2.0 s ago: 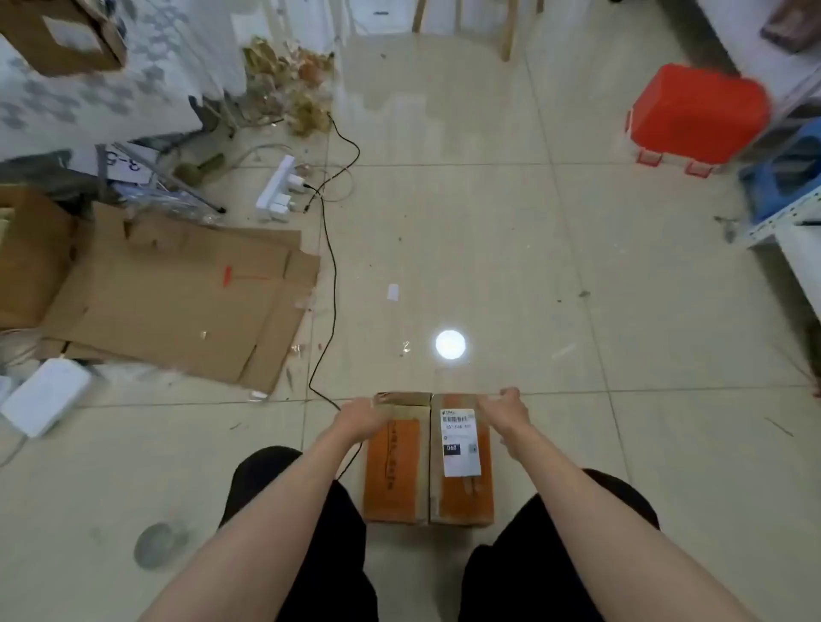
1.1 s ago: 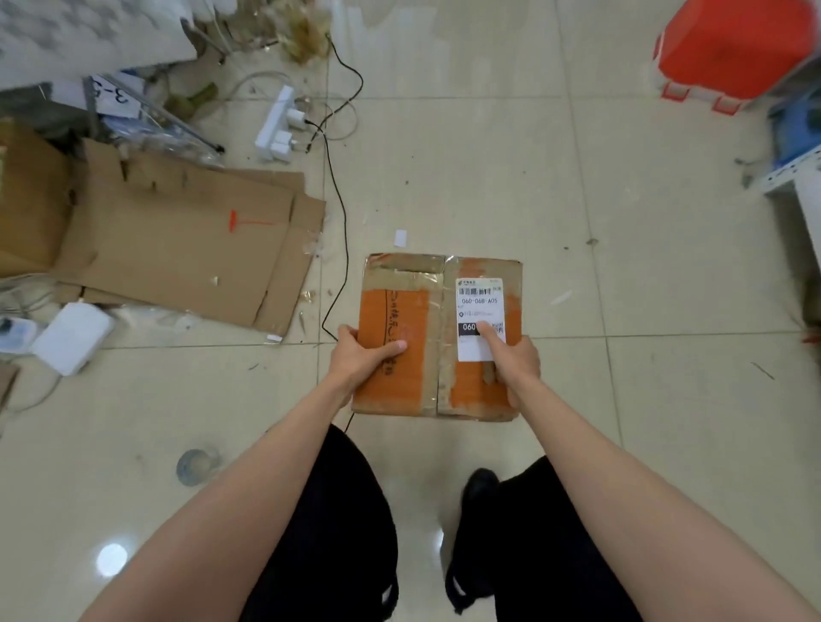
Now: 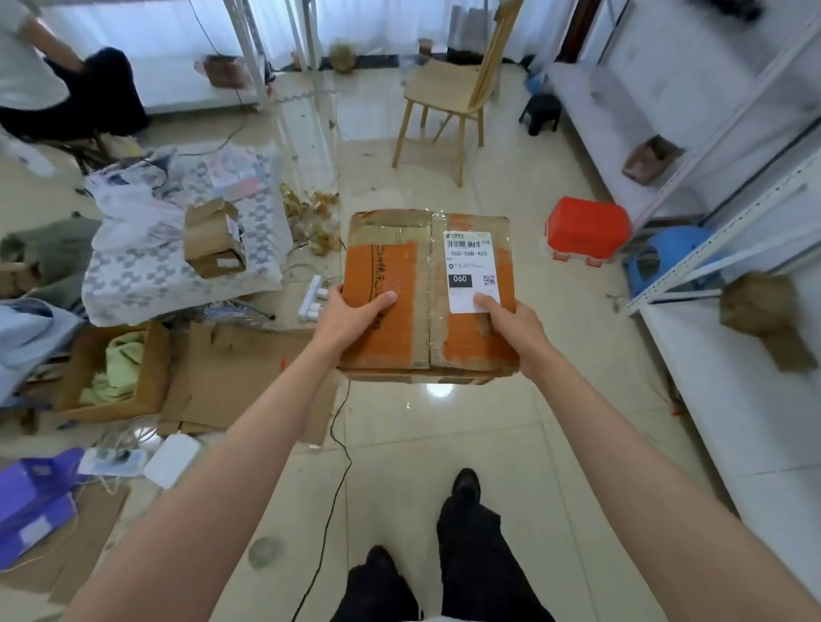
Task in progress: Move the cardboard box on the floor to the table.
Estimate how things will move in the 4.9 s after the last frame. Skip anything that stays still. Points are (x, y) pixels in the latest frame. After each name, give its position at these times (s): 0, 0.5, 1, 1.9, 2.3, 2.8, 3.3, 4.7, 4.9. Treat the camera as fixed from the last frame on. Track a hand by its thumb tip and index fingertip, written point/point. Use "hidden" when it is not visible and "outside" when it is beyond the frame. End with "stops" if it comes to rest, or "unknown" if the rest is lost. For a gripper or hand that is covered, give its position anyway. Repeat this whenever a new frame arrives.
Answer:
orange cardboard box with white label: (428, 295) (477, 171) (451, 71) outside outside outside outside outside outside
left hand: (397, 289)/(352, 286) (439, 151)/(401, 168) (420, 45)/(388, 76) outside outside outside outside outside outside
right hand: (478, 296)/(480, 312) (526, 161)/(525, 181) (492, 61)/(496, 80) outside outside outside outside outside outside

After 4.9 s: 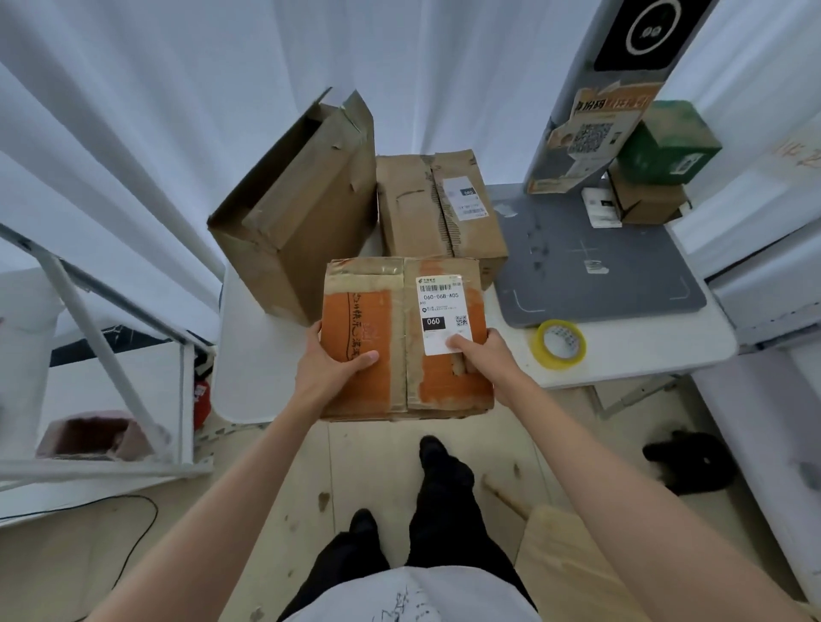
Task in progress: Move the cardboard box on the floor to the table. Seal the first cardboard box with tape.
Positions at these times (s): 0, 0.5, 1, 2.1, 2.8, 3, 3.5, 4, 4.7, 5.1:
orange cardboard box with white label: (405, 337) (419, 327) (423, 323) (422, 332) stops
yellow roll of tape: (558, 344) (558, 344) (558, 344) (559, 341) (476, 265) (454, 263) (445, 273) (443, 252) (452, 253) (454, 261)
left hand: (378, 348)/(326, 320) (401, 339)/(348, 320) (404, 337)/(348, 313) (401, 336)/(350, 317) (444, 239)/(435, 226) (435, 233)/(436, 244) (441, 253)/(439, 236) (421, 253)/(396, 242) (398, 251)/(413, 255) (410, 265)/(420, 267)
right hand: (448, 338)/(465, 337) (455, 334)/(468, 331) (491, 305)/(477, 331) (544, 355)/(553, 335) (478, 282)/(477, 240) (463, 280)/(454, 238) (440, 257)/(438, 233) (472, 245)/(451, 244) stops

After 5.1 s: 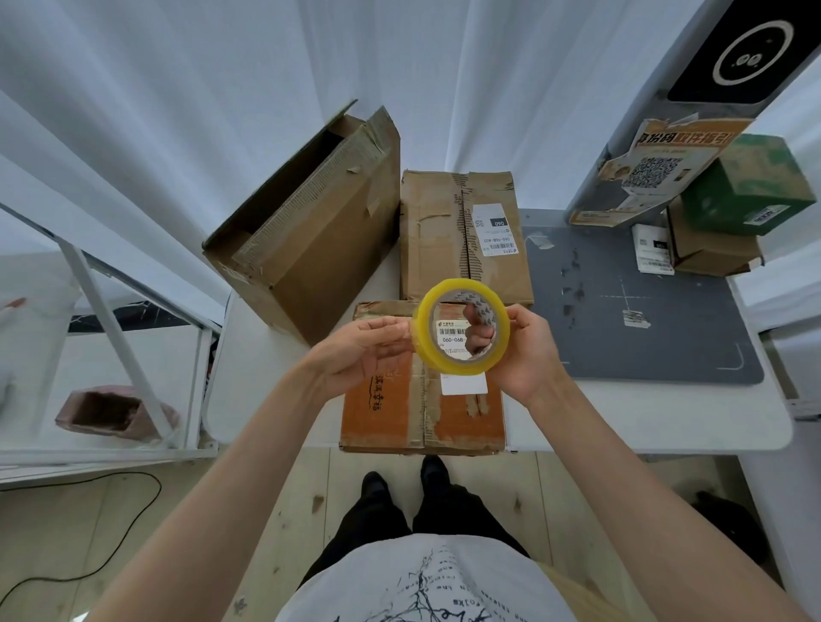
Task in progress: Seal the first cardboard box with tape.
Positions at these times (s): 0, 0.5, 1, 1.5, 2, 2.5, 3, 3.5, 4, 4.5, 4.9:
orange cardboard box with white label: (422, 387) (422, 387) (422, 387) (422, 379) (440, 405) (421, 397) (410, 380) (418, 375) stops
yellow roll of tape: (460, 327) (452, 375) (437, 370) (404, 339) (397, 342) (397, 351) (393, 347) (397, 333) (389, 362) (371, 406) (399, 395)
left hand: (409, 327)/(421, 327) (406, 374)/(410, 375) (390, 322)/(393, 324) (385, 310)/(387, 310) (388, 318)/(387, 316) (383, 323)/(383, 323) (375, 317)/(374, 315) (387, 299)/(387, 297) (387, 301)/(384, 297) (378, 305)/(376, 303) (391, 270)/(391, 259)
right hand: (488, 313)/(464, 302) (456, 352)/(446, 340) (452, 381)/(438, 384) (446, 408)/(496, 378) (477, 413)/(499, 367) (463, 378)/(473, 333) (436, 370)/(457, 333) (417, 398)/(433, 329) (378, 391)/(378, 369) (364, 389)/(361, 397) (394, 358)/(384, 371)

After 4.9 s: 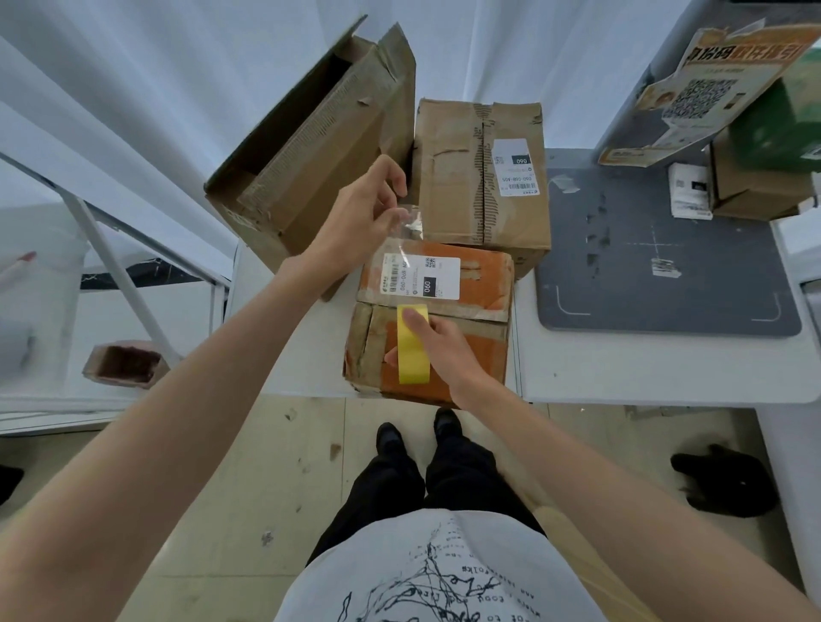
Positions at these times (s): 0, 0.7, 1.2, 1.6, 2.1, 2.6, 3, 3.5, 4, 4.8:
small teal cutter: hidden hidden hidden hidden (499, 271) (442, 285) (424, 288) (452, 291) (545, 340) (539, 327)
left hand: (403, 209)/(403, 196) (425, 341)/(437, 243) (422, 326)/(426, 233) (422, 321)/(421, 231) (422, 315)/(415, 217) (424, 312)/(418, 212) (427, 312)/(417, 214) (427, 314)/(420, 208) (424, 318)/(430, 211) (425, 316)/(429, 211)
right hand: (408, 306)/(397, 320) (439, 303)/(418, 333) (502, 330)/(506, 315) (497, 326)/(503, 323) (495, 275)/(482, 266) (438, 292)/(436, 284) (420, 298)/(420, 282) (450, 299)/(449, 284) (540, 344)/(549, 332) (408, 292)/(409, 286)

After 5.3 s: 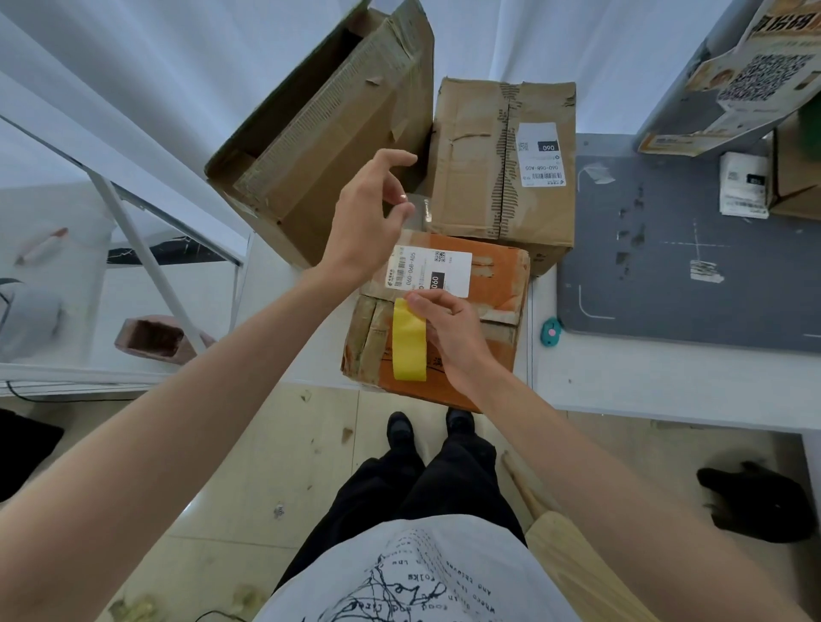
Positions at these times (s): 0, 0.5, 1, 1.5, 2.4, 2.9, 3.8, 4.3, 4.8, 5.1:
yellow roll of tape: (409, 340) (408, 343) (410, 339) (409, 341) (413, 321) (425, 313) (455, 307) (610, 279) (613, 298) (612, 299)
left hand: (409, 204)/(410, 162) (375, 173)/(371, 152) (413, 313)/(412, 289) (418, 307)/(422, 292) (404, 280)/(400, 283) (397, 270)/(389, 281) (435, 269)/(403, 239) (501, 210)/(472, 200) (460, 231)/(465, 215) (394, 263)/(389, 270)
right hand: (407, 298)/(405, 298) (407, 305)/(405, 301) (417, 308)/(423, 283) (416, 304)/(426, 283) (404, 342)/(424, 280) (419, 324)/(422, 303) (447, 306)/(464, 279) (594, 281)/(629, 259) (590, 300)/(606, 287) (546, 286)/(556, 293)

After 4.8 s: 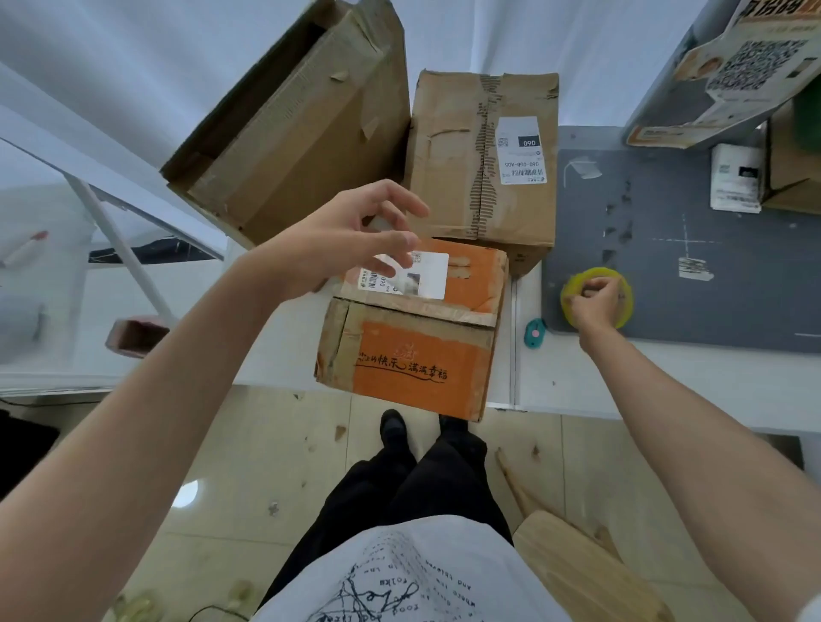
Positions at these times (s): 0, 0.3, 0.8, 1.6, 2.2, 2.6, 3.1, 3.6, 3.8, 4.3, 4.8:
orange cardboard box with white label: (414, 327) (414, 327) (411, 324) (461, 306) (518, 261) (541, 127) (522, 166) stops
left hand: (418, 238)/(426, 220) (358, 270)/(356, 276) (340, 303)/(337, 349) (359, 274)/(347, 332) (368, 75)/(333, 194) outside/(381, 89) (402, 64)/(399, 115) (448, 39)/(452, 2) (443, 23)/outside (387, 36)/(366, 8) (426, 157)/(415, 136)
right hand: (573, 300)/(590, 287) (525, 288)/(536, 295) (470, 325)/(497, 311) (553, 281)/(557, 263) (633, 196)/(620, 196) (662, 78)/(651, 71) (609, 123)/(632, 104) (456, 128)/(445, 134) (467, 143)/(462, 128) (536, 94)/(547, 85) (505, 31)/(511, 7)

